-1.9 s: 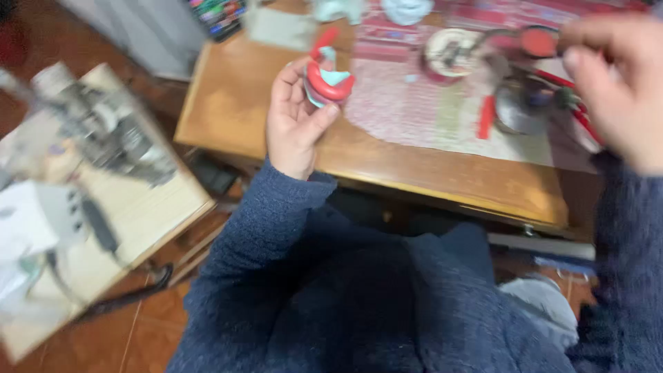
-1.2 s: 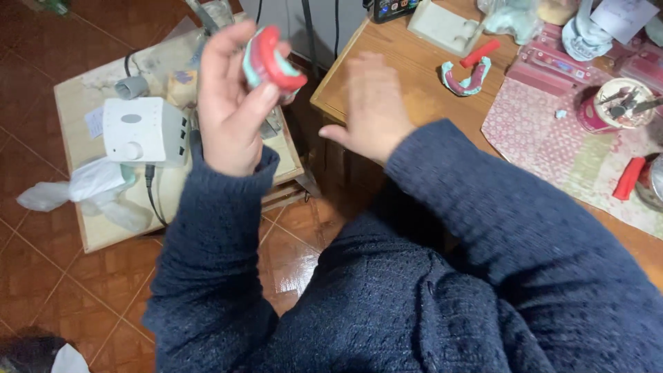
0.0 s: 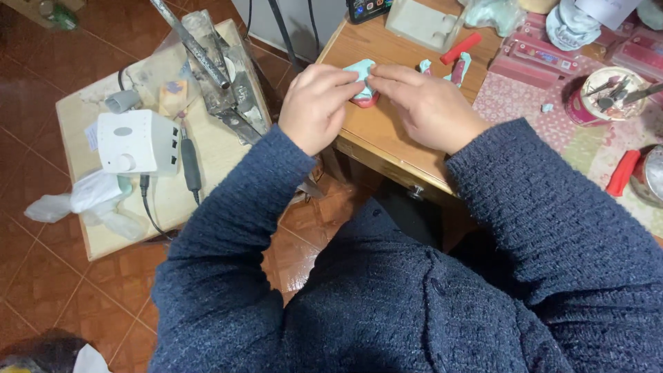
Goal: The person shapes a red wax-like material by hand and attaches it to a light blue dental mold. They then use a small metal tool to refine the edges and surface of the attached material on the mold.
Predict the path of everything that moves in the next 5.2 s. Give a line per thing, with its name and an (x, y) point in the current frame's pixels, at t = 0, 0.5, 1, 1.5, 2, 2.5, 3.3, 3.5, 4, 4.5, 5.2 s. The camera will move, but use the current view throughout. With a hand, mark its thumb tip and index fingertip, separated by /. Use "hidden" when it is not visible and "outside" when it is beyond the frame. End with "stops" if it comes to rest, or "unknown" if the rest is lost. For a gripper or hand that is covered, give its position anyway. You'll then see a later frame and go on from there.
light blue dental cast with red wax rim: (362, 82) (356, 83) (356, 83) (355, 85) (357, 83) (358, 83) (385, 78) stops
U-shaped light blue dental mold with pink base: (451, 70) (451, 70) (451, 70) (451, 70) (451, 70) (451, 70) (451, 70) (474, 93) (556, 143) (577, 146) (577, 146)
red wax stick: (623, 172) (623, 172) (623, 172) (623, 172) (623, 172) (623, 172) (623, 172) (623, 172) (622, 177) (539, 155) (537, 161)
left hand: (341, 100)/(360, 84) (341, 98)/(356, 91) (346, 95)/(354, 97) (341, 99)/(352, 96) (342, 96)/(356, 93) (346, 98)/(359, 96) (436, 100)/(446, 79) (471, 114)/(465, 105) (543, 173)/(553, 150) (532, 162)/(553, 146) (526, 163)/(548, 150)
right hand: (398, 104)/(371, 80) (396, 106)/(369, 87) (399, 110)/(366, 91) (397, 104)/(369, 83) (398, 104)/(374, 88) (403, 104)/(379, 90) (555, 206)/(548, 186) (662, 218)/outside (623, 197)/(631, 211) (564, 160)/(555, 164) (551, 177)/(558, 160)

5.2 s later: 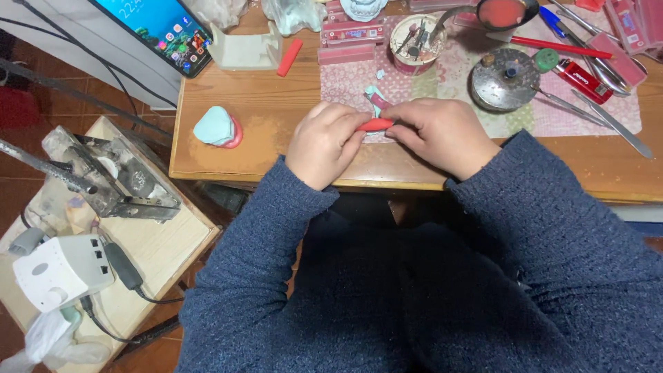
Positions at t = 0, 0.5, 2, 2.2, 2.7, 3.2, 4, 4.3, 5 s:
red wax stick: (377, 124) (376, 123) (450, 117) (447, 116) (447, 115) (447, 116) (446, 114) (443, 101) (472, 127)
short red wax piece: hidden hidden hidden hidden hidden hidden hidden (426, 94) (413, 72)
flat metal scalpel: (613, 125) (613, 125) (523, 142) (475, 132) (450, 131) (446, 131) (445, 130) (464, 139) (571, 120)
left hand: (361, 134)/(367, 116) (361, 131)/(364, 114) (444, 131)/(428, 129) (439, 130)/(426, 129) (436, 131)/(425, 128) (435, 131)/(427, 127) (433, 129)/(425, 127) (425, 97)/(419, 92) (461, 130)/(454, 119)
right hand: (389, 133)/(387, 117) (389, 131)/(387, 117) (524, 153)/(540, 129) (477, 153)/(479, 134) (466, 155)/(454, 132) (465, 157)/(451, 127) (464, 152)/(452, 132) (475, 150)/(463, 126) (493, 133)/(490, 123)

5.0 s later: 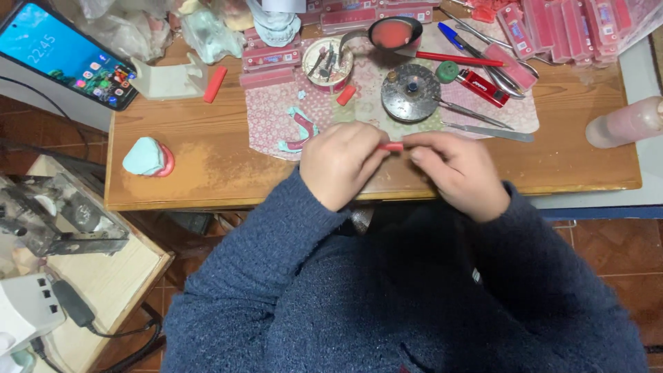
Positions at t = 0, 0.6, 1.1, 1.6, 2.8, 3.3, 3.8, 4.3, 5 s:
red wax stick: (392, 147) (350, 155) (352, 153) (351, 157) (367, 159) (367, 156) (368, 151) (423, 77) (424, 78)
left hand: (384, 149)/(375, 141) (360, 163)/(360, 145) (360, 159)/(360, 144) (360, 161)/(360, 146) (364, 167)/(362, 150) (364, 164)/(363, 149) (363, 161)/(360, 147) (332, 152)/(324, 134) (299, 159)/(290, 137)
right hand: (417, 148)/(414, 139) (367, 151)/(358, 160) (366, 153)/(355, 157) (365, 157)/(352, 160) (372, 162)/(373, 150) (373, 159)/(375, 147) (374, 158)/(376, 137) (430, 92)/(435, 70) (430, 92)/(433, 73)

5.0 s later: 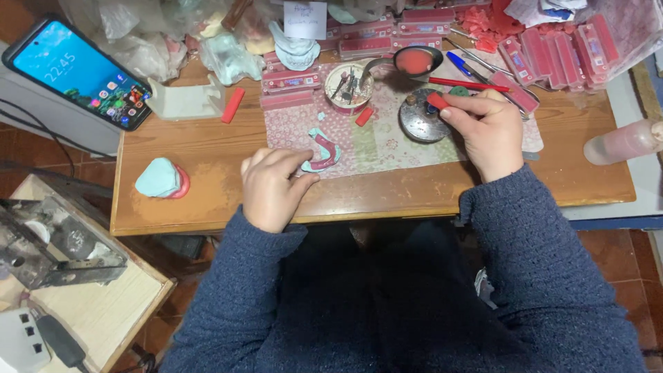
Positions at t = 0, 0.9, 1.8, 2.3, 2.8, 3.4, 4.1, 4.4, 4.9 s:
red wax stick: (437, 102) (441, 104) (342, 169) (339, 169) stops
left hand: (317, 177)/(309, 155) (329, 188)/(322, 165) (337, 179)/(336, 165) (336, 177)/(333, 168) (335, 178)/(331, 166) (340, 181)/(334, 164) (338, 176)/(328, 168) (334, 180)/(327, 168) (332, 179)/(325, 172)
right hand: (443, 115)/(446, 98) (444, 117)/(448, 101) (351, 179)/(345, 161) (346, 174)/(346, 165) (344, 175)/(344, 167) (351, 174)/(348, 162) (349, 174)/(348, 165) (345, 182)/(342, 165) (341, 178)/(341, 169)

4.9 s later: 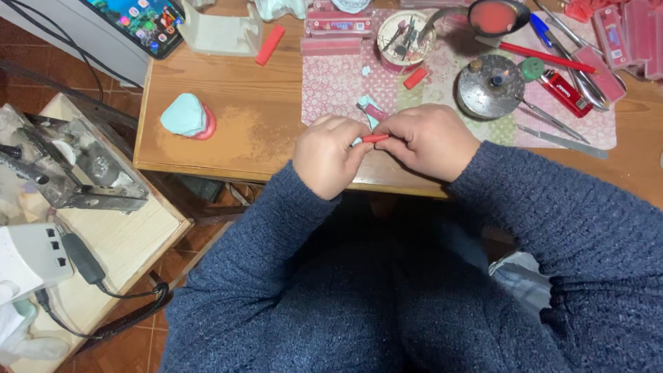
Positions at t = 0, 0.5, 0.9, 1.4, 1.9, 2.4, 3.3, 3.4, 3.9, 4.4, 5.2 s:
U-shaped light blue dental mold with pink base: (370, 121) (360, 137) (365, 135) (362, 122) (366, 122) stops
red wax stick: (374, 138) (352, 146) (350, 128) (351, 114) (355, 112) stops
short red wax piece: (414, 78) (414, 78) (409, 94) (403, 112) (418, 138) (456, 147) (464, 148) (469, 148) (463, 161) (455, 167) (464, 147)
left hand: (369, 145)/(363, 137) (346, 146)/(346, 116) (336, 130)/(357, 82) (355, 148)/(360, 70) (413, 150)/(412, 127) (450, 157)/(455, 133) (457, 160)/(463, 133) (460, 160)/(469, 134) (464, 170)/(473, 150) (461, 173)/(448, 163) (460, 158)/(457, 138)
right hand: (379, 146)/(380, 136) (397, 122)/(398, 104) (416, 91)/(416, 82) (405, 116)/(411, 104) (429, 151)/(433, 113) (469, 161)/(468, 139) (471, 158)/(473, 140) (474, 158)/(474, 137) (469, 158)/(452, 161) (458, 159)/(442, 170) (465, 155)/(461, 136)

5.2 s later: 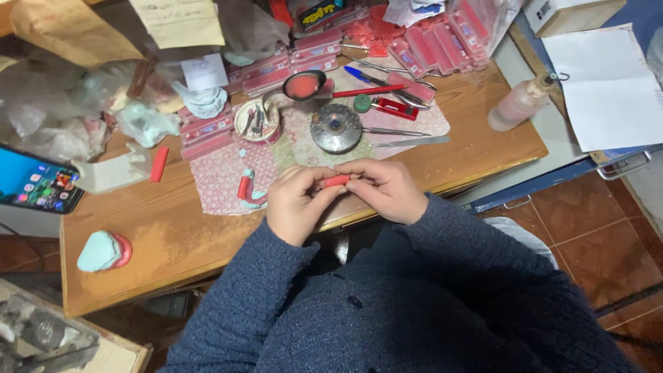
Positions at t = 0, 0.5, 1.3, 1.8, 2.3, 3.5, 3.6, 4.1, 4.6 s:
short red wax piece: (337, 180) (340, 182) (341, 184) (344, 181) (344, 183) (350, 113) (352, 111) (356, 111) (269, 195)
left hand: (343, 188)/(332, 175) (339, 190)/(333, 176) (342, 191)/(338, 181) (346, 192)/(339, 173) (345, 191)/(340, 177) (257, 214)/(227, 189) (256, 213)/(227, 190) (258, 215)/(234, 190) (262, 218)/(241, 190)
right hand: (349, 184)/(340, 170) (351, 184)/(345, 175) (349, 188)/(347, 178) (357, 181)/(351, 172) (353, 185)/(353, 176) (360, 119)/(357, 104) (361, 118)/(358, 103) (367, 118)/(364, 105) (280, 192)/(274, 182)

